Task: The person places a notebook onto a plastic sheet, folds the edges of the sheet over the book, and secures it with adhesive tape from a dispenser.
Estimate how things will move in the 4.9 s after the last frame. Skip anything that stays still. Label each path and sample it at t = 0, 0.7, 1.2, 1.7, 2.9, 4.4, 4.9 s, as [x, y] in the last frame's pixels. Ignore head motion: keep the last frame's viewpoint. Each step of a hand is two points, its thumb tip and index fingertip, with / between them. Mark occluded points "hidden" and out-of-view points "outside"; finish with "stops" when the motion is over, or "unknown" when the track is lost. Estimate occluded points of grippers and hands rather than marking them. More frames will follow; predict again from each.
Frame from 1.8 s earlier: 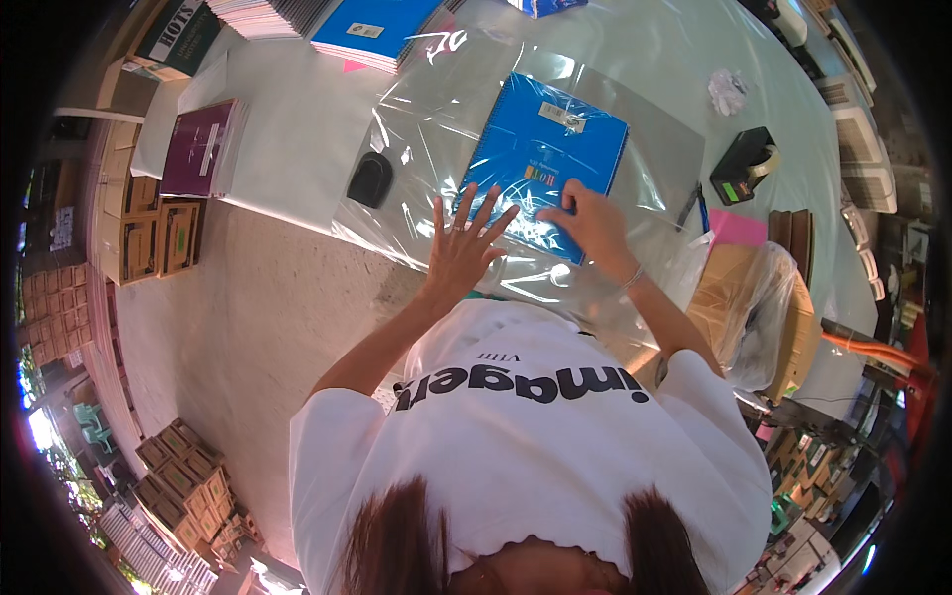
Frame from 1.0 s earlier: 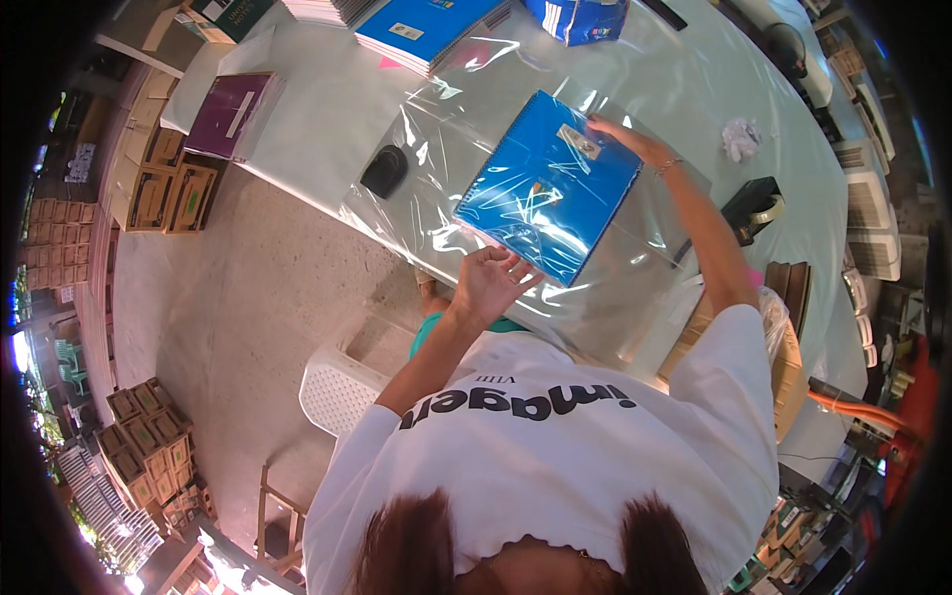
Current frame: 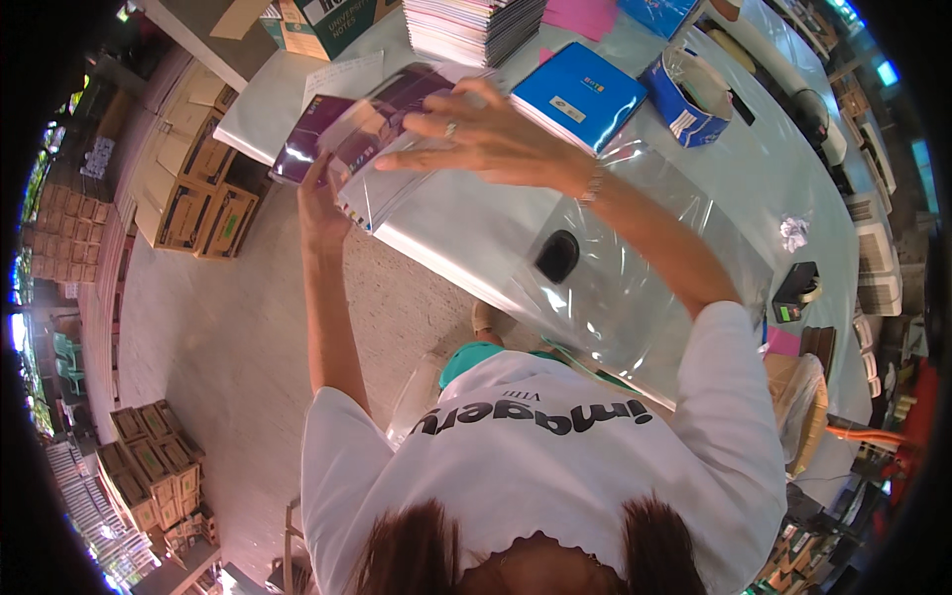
plastic-wrapped notebook bundle with blue and purple covers: [393, 137] [324, 121] stops
stack of spiral notebooks with blue cover: [579, 97] [579, 97] [588, 101] [586, 96] [647, 230] [690, 287] [676, 281]
left hand: [320, 152]/[341, 142] [325, 84]/[299, 74] [542, 91]/[524, 92] [556, 82]/[545, 95] [580, 245]/[581, 196] [675, 272]/[644, 233] [658, 262]/[637, 246]
right hand: [453, 139]/[384, 171] [496, 92]/[481, 59] [583, 145]/[616, 154] [583, 155]/[605, 149] [663, 285]/[684, 256] [713, 329]/[707, 307] [703, 314]/[693, 303]

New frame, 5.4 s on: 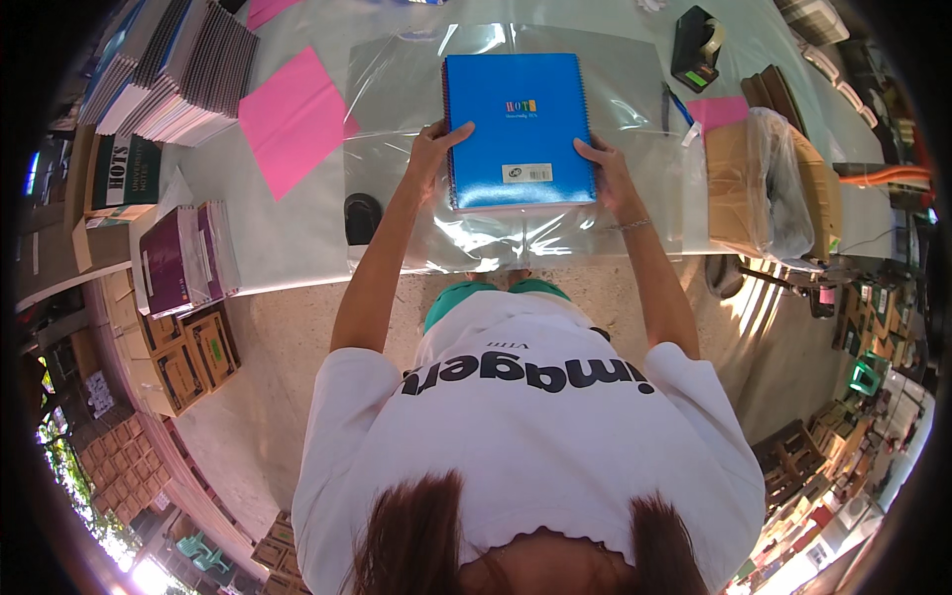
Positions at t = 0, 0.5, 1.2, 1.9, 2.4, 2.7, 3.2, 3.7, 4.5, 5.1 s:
small black rounded weight: [361, 219] [361, 219] [361, 219] [361, 219] [361, 219] [361, 219] [361, 219] [353, 191] [361, 190] [361, 190]
left hand: [470, 126]/[466, 124] [470, 119]/[469, 120] [421, 126]/[388, 119] [389, 132]/[353, 133] [382, 134]/[364, 131] [386, 131]/[381, 124] [399, 148]/[398, 126] [369, 195]/[371, 150] [383, 141]/[374, 136] [425, 90]/[414, 103]
right hand: [575, 141]/[568, 131] [574, 138]/[569, 131] [624, 138]/[637, 131] [635, 156]/[662, 146] [682, 151]/[689, 154] [672, 157]/[683, 161] [678, 165]/[682, 169] [680, 164]/[681, 164] [678, 145]/[678, 139] [632, 97]/[626, 103]

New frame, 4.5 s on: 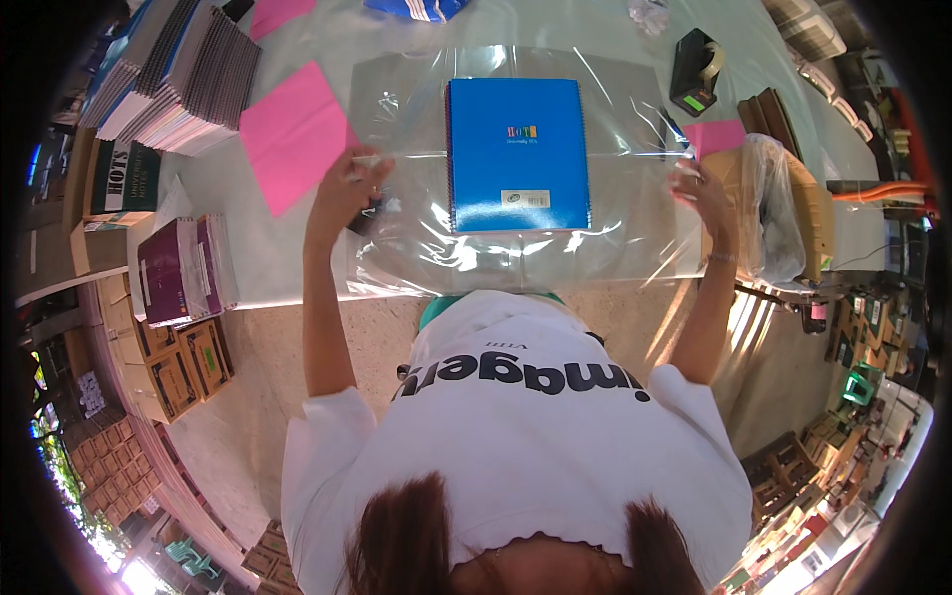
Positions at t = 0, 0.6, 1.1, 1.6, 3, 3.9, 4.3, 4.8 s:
left hand: [388, 162]/[378, 156] [431, 113]/[419, 125] [510, 116]/[505, 122] [526, 135]/[519, 139] [536, 202]/[526, 116] [499, 170]/[490, 131] stops
right hand: [677, 171]/[676, 165] [634, 126]/[628, 130] [546, 128]/[545, 139] [539, 133]/[535, 146] [549, 154]/[538, 141] [716, 93]/[713, 98] [715, 88]/[713, 95] [693, 121]/[696, 127]

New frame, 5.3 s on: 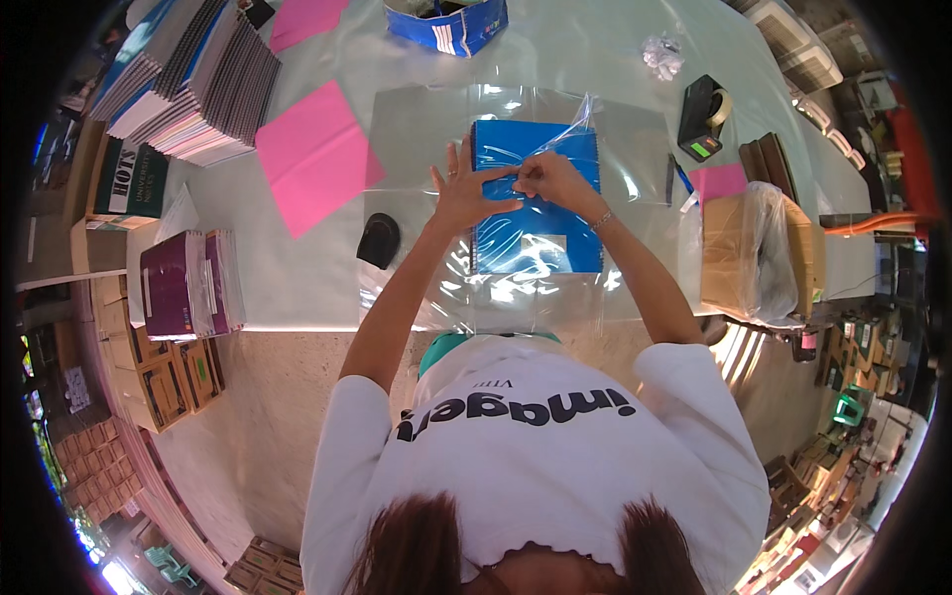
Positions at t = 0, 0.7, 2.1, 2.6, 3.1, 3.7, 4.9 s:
left hand: [520, 209]/[510, 170] [499, 175]/[478, 140] [497, 135]/[478, 105] [500, 137]/[498, 125] [494, 120]/[492, 133] [540, 126]/[535, 105] [515, 133]/[499, 111]
right hand: [514, 185]/[524, 184] [585, 117]/[604, 107] [563, 143]/[583, 114] [562, 142]/[573, 119] [554, 125]/[552, 136] [544, 134]/[549, 141] [529, 115]/[532, 113]

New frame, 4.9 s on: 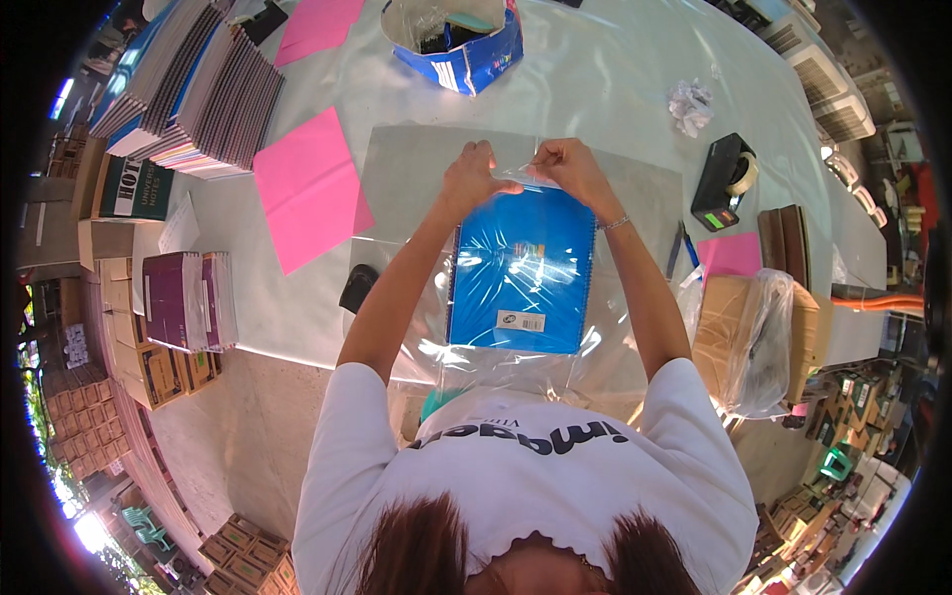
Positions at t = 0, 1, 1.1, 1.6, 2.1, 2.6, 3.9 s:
left hand: [516, 187]/[502, 158] [513, 191]/[521, 187] [515, 193]/[523, 188] [505, 217]/[523, 201] [506, 223]/[529, 200] [507, 227]/[533, 205] [420, 316]/[454, 295]
right hand: [530, 171]/[534, 169] [654, 181]/[662, 169] [703, 194]/[713, 191] [734, 199]/[729, 203] [706, 232]/[707, 237] [545, 205]/[552, 219] [597, 343]/[592, 306]

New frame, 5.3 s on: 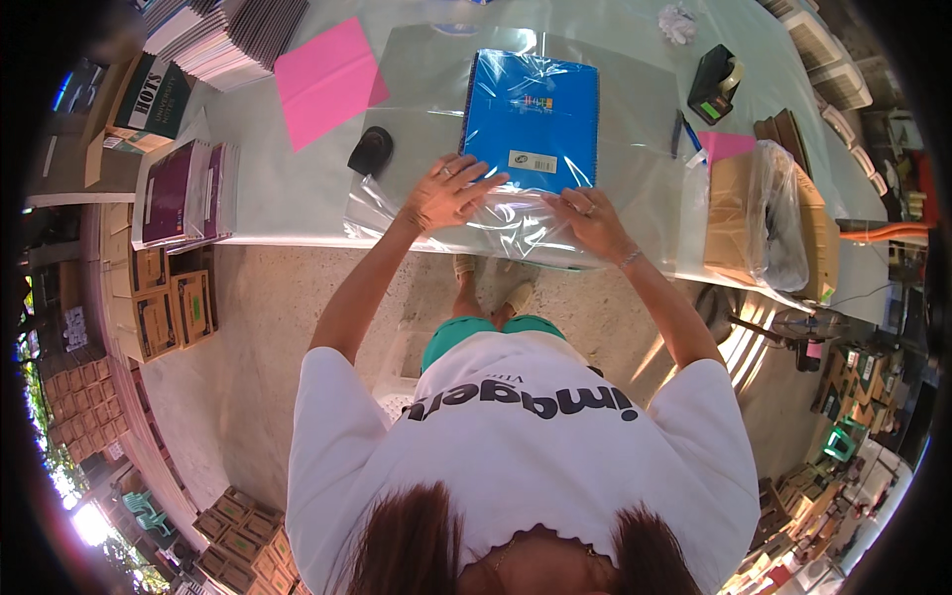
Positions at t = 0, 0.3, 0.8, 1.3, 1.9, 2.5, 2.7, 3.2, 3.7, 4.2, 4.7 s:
clear plastic wrapping sheet: [528, 143] [528, 143] [530, 142] [530, 139] [533, 136] [534, 126] stops
left hand: [484, 198]/[504, 175] [492, 215]/[516, 197] [502, 245]/[515, 203] [502, 213]/[509, 199] [506, 199]/[501, 177] [512, 202]/[517, 187] [509, 200]/[514, 192] [514, 188]/[507, 187] [518, 177]/[508, 177] stops
right hand: [559, 217]/[547, 197] [545, 223]/[532, 204] [532, 241]/[528, 224] [529, 225]/[529, 218] [534, 195]/[533, 186] [553, 204]/[553, 187] [553, 205]/[559, 196] [551, 204]/[559, 197] [728, 110]/[728, 117] [732, 103]/[730, 110] [700, 129]/[706, 136]

